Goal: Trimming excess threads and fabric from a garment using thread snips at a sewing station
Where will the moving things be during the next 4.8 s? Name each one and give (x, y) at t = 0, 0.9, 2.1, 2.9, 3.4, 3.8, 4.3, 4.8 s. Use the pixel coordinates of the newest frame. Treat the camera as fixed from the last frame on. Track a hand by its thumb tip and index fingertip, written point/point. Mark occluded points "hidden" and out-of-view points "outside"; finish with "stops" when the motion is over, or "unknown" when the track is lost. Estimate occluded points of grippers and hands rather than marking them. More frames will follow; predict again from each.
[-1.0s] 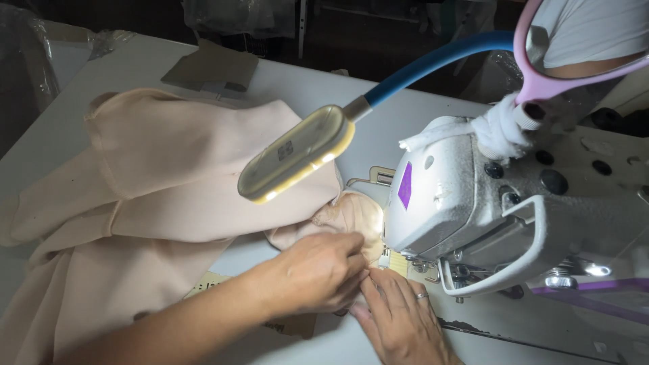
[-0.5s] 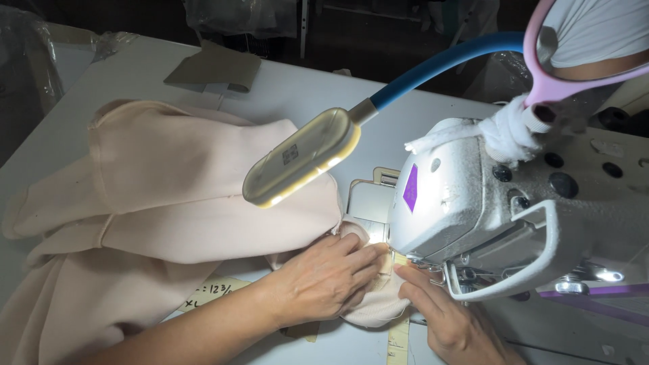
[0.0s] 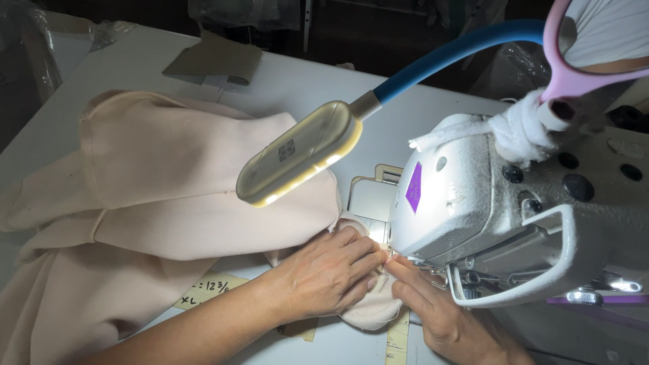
pale pink garment with ribbed cuff: (174, 215) (172, 214) (168, 213) stops
left hand: (375, 275)/(377, 261) (374, 272)/(380, 256) (369, 270)/(380, 253) (371, 266)/(370, 260) (371, 261)/(367, 256) (370, 258)/(373, 248) (371, 262)/(370, 256) (374, 260)/(373, 250)
right hand: (407, 295)/(391, 262) (424, 294)/(406, 289) (420, 295)/(402, 284) (410, 291)/(395, 276) (405, 290)/(396, 273) (424, 291)/(393, 275) (405, 292)/(398, 275) (405, 282)/(397, 269)

